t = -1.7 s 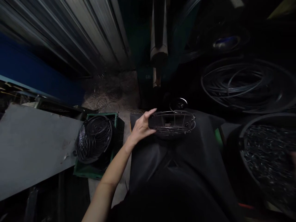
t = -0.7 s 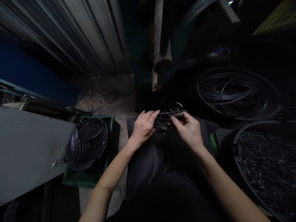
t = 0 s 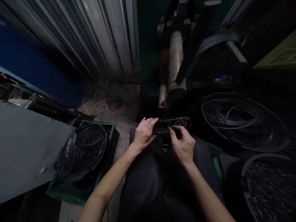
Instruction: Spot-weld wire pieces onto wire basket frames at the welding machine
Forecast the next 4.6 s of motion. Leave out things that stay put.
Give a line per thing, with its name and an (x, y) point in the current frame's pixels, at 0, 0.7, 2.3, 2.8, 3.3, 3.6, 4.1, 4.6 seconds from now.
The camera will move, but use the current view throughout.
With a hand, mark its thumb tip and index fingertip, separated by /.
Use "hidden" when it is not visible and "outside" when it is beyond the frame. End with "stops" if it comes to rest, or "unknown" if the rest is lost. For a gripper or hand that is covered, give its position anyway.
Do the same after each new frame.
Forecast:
oval wire basket frame: (168, 126) (167, 117) (172, 135) (175, 148) (174, 149) (171, 141) (168, 137) (167, 131)
short curved wire piece: (168, 125) (167, 117) hidden hidden hidden hidden hidden hidden
short curved wire piece: hidden hidden hidden hidden hidden (181, 147) (170, 136) (166, 129)
left hand: (154, 132)/(158, 119) (153, 125)/(156, 112) (156, 141)/(161, 126) (163, 155)/(157, 129) (157, 151)/(155, 130) (157, 147)/(164, 133) (155, 143)/(165, 132) (155, 137)/(162, 125)
right hand: (170, 129)/(170, 128) (168, 120)/(168, 121) unknown

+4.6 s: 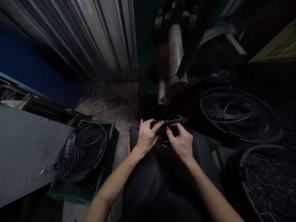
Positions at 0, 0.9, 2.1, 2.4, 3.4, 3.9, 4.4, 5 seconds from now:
oval wire basket frame: (167, 126) (168, 114) (168, 110) (166, 109) (173, 133) (176, 145) (174, 145) (177, 146)
short curved wire piece: (166, 125) (167, 113) (167, 110) (166, 110) hidden hidden hidden hidden
left hand: (155, 133)/(162, 121) (157, 121)/(161, 110) (154, 116)/(160, 105) (154, 115)/(159, 106) unknown
right hand: (168, 127)/(168, 128) (167, 115)/(169, 116) (168, 114)/(167, 114) (168, 116)/(166, 114) (257, 188)/(265, 189) (260, 188)/(259, 197) unknown

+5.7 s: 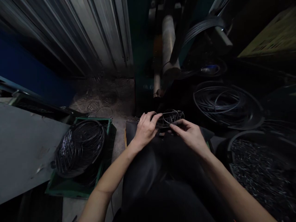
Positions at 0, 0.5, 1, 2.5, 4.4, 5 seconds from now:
oval wire basket frame: (164, 120) (163, 114) (160, 108) (160, 102) (170, 130) (170, 125)
short curved wire piece: (167, 121) (164, 114) (162, 108) (160, 103) hidden hidden
left hand: (154, 127)/(161, 115) (152, 123)/(158, 110) (150, 116)/(155, 104) (151, 108)/(156, 98) (155, 134)/(160, 119) unknown
right hand: (169, 124)/(171, 126) (165, 118)/(164, 119) (162, 113)/(162, 112) (161, 106)/(160, 106) unknown

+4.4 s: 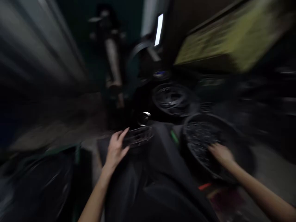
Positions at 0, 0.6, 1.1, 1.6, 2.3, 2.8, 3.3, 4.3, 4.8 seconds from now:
oval wire basket frame: (138, 136) (137, 132) (135, 128) (131, 127) (123, 119) (122, 115) (121, 113) (132, 132) (137, 138)
short curved wire piece: hidden hidden (149, 134) (133, 128) (124, 119) (123, 115) (122, 114) hidden hidden

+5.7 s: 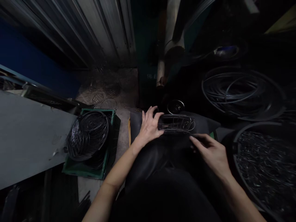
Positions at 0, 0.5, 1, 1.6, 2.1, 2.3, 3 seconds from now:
oval wire basket frame: (173, 124) (167, 118) (166, 105) (162, 91) (162, 87) (162, 87) (170, 88)
short curved wire piece: hidden (170, 117) (165, 105) (164, 93) (163, 90) (163, 89) hidden
left hand: (164, 130)/(163, 114) (164, 124)/(165, 112) (160, 113)/(161, 102) (156, 101)/(158, 89) (157, 96)/(157, 85) (157, 96)/(157, 85) (162, 97)/(160, 85)
right hand: (191, 137)/(192, 136) (173, 121)/(175, 123) (167, 110)/(168, 110) (165, 97)/(165, 97) (164, 94)/(165, 94) (163, 93)/(164, 94) (209, 120)/(207, 118)

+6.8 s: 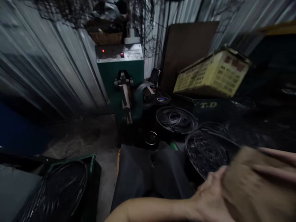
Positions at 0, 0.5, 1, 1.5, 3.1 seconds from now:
brown paper envelope: (259, 185) (163, 134) (164, 129) (168, 123) (166, 125)
black smartphone: (155, 77) (155, 77) (155, 77) (155, 77) (167, 82)
left hand: outside/(227, 169) (159, 133)/(163, 133) (165, 127)/(163, 124) (150, 86)/(147, 88) (132, 70)/(138, 76)

